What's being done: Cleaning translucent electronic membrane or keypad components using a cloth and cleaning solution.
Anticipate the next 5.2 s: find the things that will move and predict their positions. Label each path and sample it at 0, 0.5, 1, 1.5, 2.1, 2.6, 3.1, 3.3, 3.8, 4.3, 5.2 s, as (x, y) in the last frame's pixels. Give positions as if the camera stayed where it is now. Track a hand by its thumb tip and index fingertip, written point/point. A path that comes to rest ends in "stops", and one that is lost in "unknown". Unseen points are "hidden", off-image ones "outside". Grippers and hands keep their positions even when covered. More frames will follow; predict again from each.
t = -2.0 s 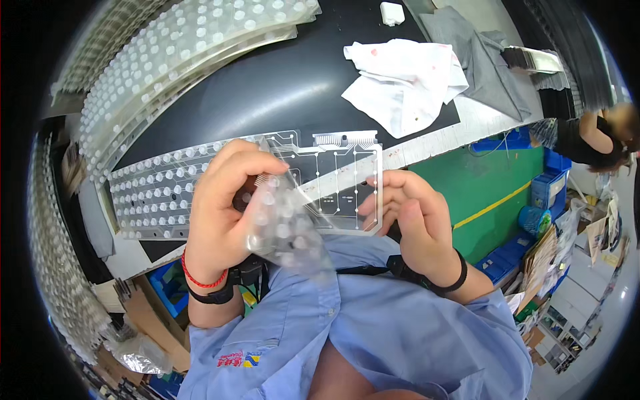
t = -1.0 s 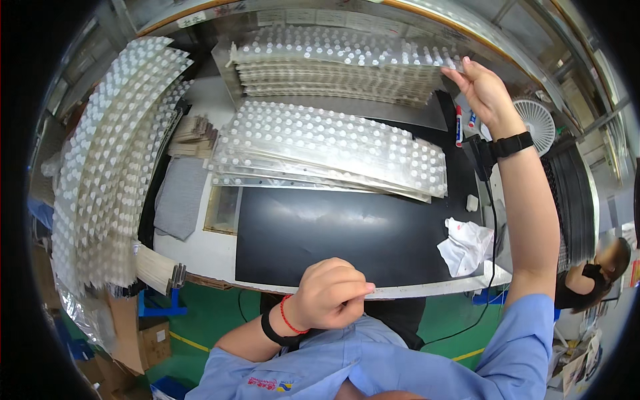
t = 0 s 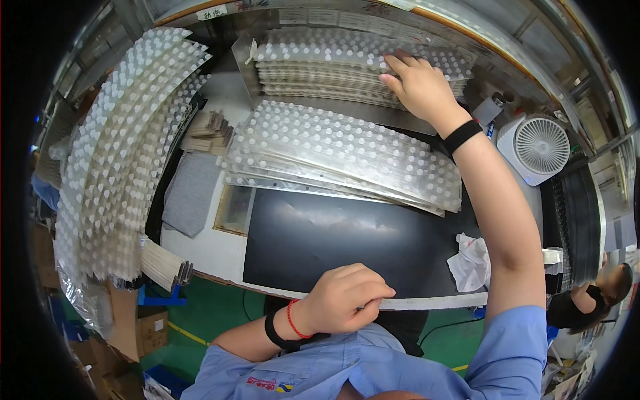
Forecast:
translucent keyboard membrane: (350, 149) (350, 149) (331, 152) (334, 260) (324, 275) stops
small white eraser block: (483, 218) (483, 218) (483, 218) (483, 218) (483, 218) (483, 218) (488, 221) (464, 272) (444, 284) (446, 271) (410, 280)
left hand: (376, 295)/(389, 291) (379, 299)/(392, 297) (365, 293)/(382, 292) (373, 314)/(386, 296) (380, 285)/(405, 268) (380, 282)/(390, 279) (383, 292)/(385, 285) stops
right hand: (384, 79)/(388, 57) (404, 211)/(398, 153) (418, 221)/(409, 199) (427, 311)/(448, 289) (420, 316)/(436, 312) (496, 260)/(500, 244) (487, 222)/(489, 207) (458, 280)/(463, 266) (443, 292)/(443, 282) (452, 288)/(442, 278) (418, 287)/(416, 273)

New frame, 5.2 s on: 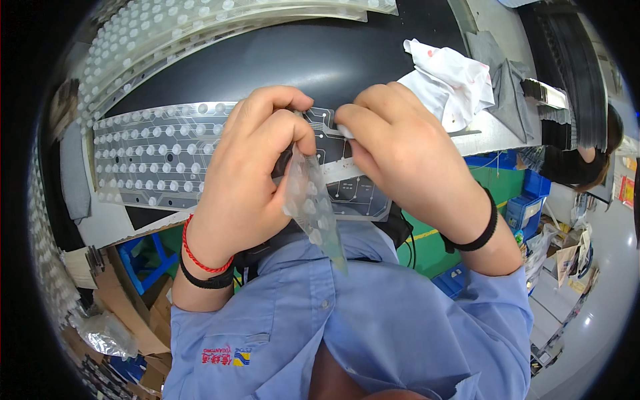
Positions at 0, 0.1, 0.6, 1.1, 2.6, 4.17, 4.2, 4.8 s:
translucent keyboard membrane: (238, 158) (236, 158) (235, 157) (238, 157) (236, 160) (257, 166) (260, 166) (252, 161)
small white eraser block: (345, 131) (389, 131) (415, 131) (342, 124) (433, 22) stops
white cloth with red stains: (450, 82) (450, 82) (450, 82) (450, 82) (450, 82) (463, 214) (472, 210) (427, 111)
left hand: (296, 161)/(300, 149) (295, 161)/(301, 148) (295, 157)/(301, 147) (295, 155)/(302, 148) (297, 166)/(298, 153) (288, 157)/(296, 151) (290, 158)/(297, 152) (284, 141)/(283, 133)
right hand: (364, 139)/(350, 117) (400, 141)/(388, 120) (419, 144)/(412, 128) (355, 138)/(340, 119) (455, 56)/(472, 25) (468, 195)/(458, 189) (484, 200)/(473, 195) (474, 121)/(458, 98)

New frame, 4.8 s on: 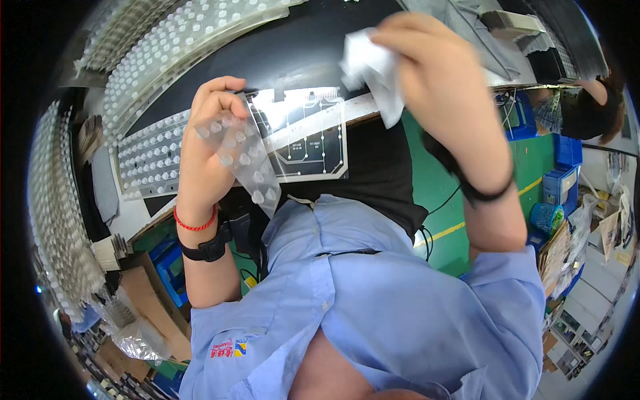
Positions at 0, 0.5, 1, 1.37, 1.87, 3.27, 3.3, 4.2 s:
translucent keyboard membrane: (220, 143) (210, 143) (223, 149) (218, 151) (233, 149) outside outside outside
translucent keyboard membrane: (185, 32) (185, 32) (185, 32) (185, 32) (185, 32) (185, 32) (185, 32) (199, 39)
white cloth with red stains: (373, 70) (284, 76) (413, 26) stops
left hand: (242, 124)/(240, 119) (224, 118)/(224, 108) (220, 124)/(221, 88) (174, 183)/(161, 171) (137, 196)/(124, 186) (155, 184)/(139, 178) (156, 183)/(141, 178) (152, 179)/(146, 172)
right hand: (406, 57)/(380, 42) (332, 103)/(307, 87) (378, 121)/(366, 89) (338, 136)/(323, 128) (419, 52)/(408, 49) unknown

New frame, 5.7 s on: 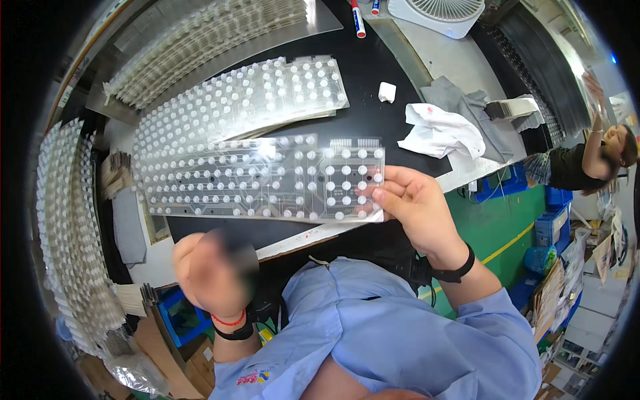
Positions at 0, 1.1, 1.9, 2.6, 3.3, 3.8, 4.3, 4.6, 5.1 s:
translucent keyboard membrane: (265, 180) (260, 222) (259, 219) (263, 221) (260, 218) stops
small white eraser block: (387, 92) (387, 92) (357, 171) (360, 199) (334, 196) (395, 199) (390, 188) (413, 199) (397, 77)
left hand: (215, 255)/(206, 247) (292, 215)/(296, 204) (298, 223)/(299, 211) (305, 226)/(303, 213) (300, 224)/(302, 210) stops
right hand: (374, 192)/(363, 174) (395, 72)/(395, 61) (359, 178)/(353, 162) (371, 207)/(359, 191) (348, 203)/(336, 193) (395, 205)/(384, 193) (399, 197)/(387, 185) (425, 203)/(410, 193) (421, 128)/(428, 87)

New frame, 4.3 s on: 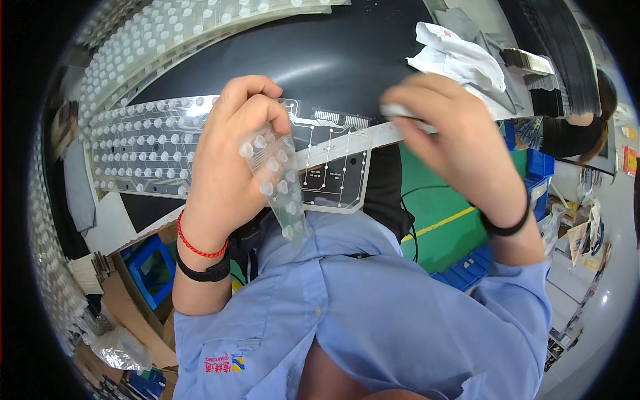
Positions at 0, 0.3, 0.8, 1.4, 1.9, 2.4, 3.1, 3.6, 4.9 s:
small white eraser block: (395, 110) (419, 129) outside stops
white cloth with red stains: (457, 58) (457, 58) (457, 58) outside (414, 20) (427, 51) (438, 135) (461, 124) (445, 49)
left hand: (271, 150)/(273, 130) (271, 150)/(272, 131) (268, 148)/(272, 136) (271, 144)/(272, 131) (271, 147)/(275, 131) (267, 147)/(270, 130) (265, 143)/(266, 127) (264, 147)/(264, 132) (242, 115)/(226, 118)
right hand: (406, 123)/(394, 105) (434, 137)/(419, 121) (434, 51)/(449, 9) (366, 14)/(365, 10) (425, 27)/(416, 14) (443, 73)/(423, 54) (458, 150)/(438, 134) (477, 140)/(467, 134) (413, 117)/(426, 130)

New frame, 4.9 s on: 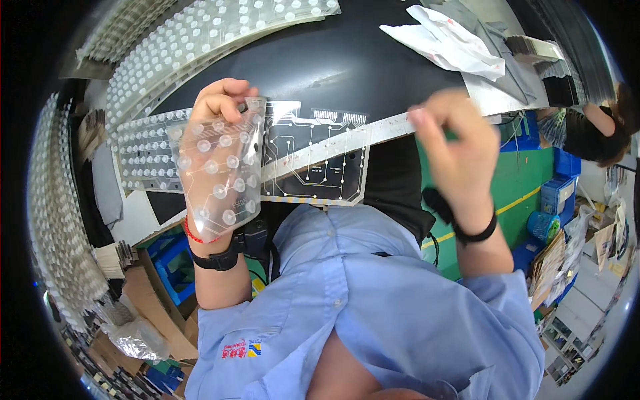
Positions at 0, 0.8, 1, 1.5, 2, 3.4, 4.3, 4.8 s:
translucent keyboard membrane: (232, 150) (236, 148) (249, 150) (192, 32) outside outside hidden hidden
translucent keyboard membrane: (210, 25) (210, 25) (210, 25) (210, 25) (210, 25) (220, 38) (262, 104) (268, 118)
left hand: (250, 116)/(237, 119) (245, 123)/(238, 98) (218, 136)/(187, 96) (227, 243)/(226, 248) (291, 364)/(308, 355) (244, 204)/(235, 192) (237, 152)/(233, 112) (282, 127)/(267, 86)
right hand: (411, 110)/(426, 122) (393, 145)/(386, 111) (393, 149)/(376, 117) outside unknown

